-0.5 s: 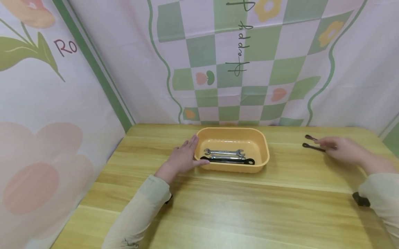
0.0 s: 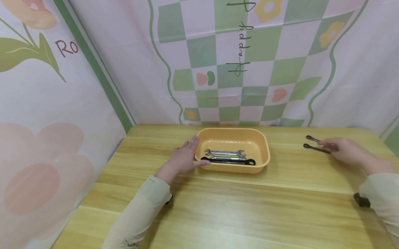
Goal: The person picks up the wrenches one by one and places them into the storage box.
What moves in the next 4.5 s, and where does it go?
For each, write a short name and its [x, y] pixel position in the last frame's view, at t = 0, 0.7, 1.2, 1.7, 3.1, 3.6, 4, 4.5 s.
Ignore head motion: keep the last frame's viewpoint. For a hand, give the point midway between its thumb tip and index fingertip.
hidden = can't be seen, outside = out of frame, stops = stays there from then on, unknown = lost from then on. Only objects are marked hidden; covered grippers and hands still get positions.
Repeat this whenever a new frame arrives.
dark purple combination wrench: [324, 151] [324, 151] [324, 152] [323, 152] [322, 148] [316, 147] [309, 145] [305, 142]
right hand: [333, 148] [334, 151] [332, 154] [331, 153] [327, 149] [321, 147] [313, 145] [309, 143]

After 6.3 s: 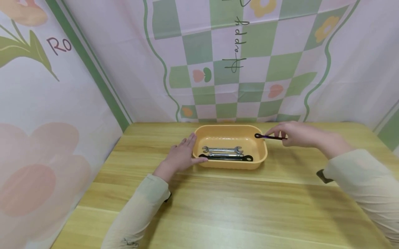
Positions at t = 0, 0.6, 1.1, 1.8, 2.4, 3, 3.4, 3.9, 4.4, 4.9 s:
dark purple combination wrench: [279, 138] [268, 137] [260, 137] [247, 137] [239, 139] [234, 141] [232, 142] stops
right hand: [282, 139] [272, 138] [264, 139] [252, 138] [245, 140] [238, 143] [234, 144] stops

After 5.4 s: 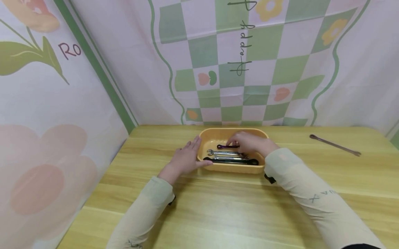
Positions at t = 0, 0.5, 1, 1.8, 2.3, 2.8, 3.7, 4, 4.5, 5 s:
right hand: [239, 148] [240, 148] [240, 148] [241, 147] [241, 146] [241, 145] [259, 138] [267, 135] [283, 130] [298, 133]

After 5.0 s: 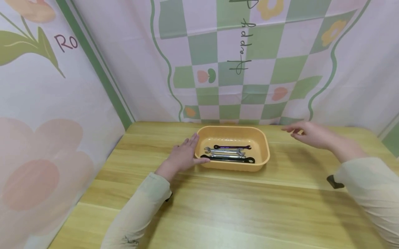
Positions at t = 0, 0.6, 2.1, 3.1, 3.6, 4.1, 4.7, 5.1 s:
right hand: [295, 133] [311, 136] [328, 138] [325, 138] stops

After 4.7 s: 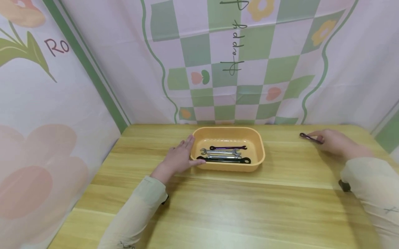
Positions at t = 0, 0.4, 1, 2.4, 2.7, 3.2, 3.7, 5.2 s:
shiny purple combination wrench: [319, 142] [318, 141] [313, 137] [294, 133] [289, 133] [283, 134] [273, 133] [245, 136]
right hand: [322, 140] [319, 140] [317, 137] [296, 133] [292, 133] [285, 133] [274, 134] [249, 137]

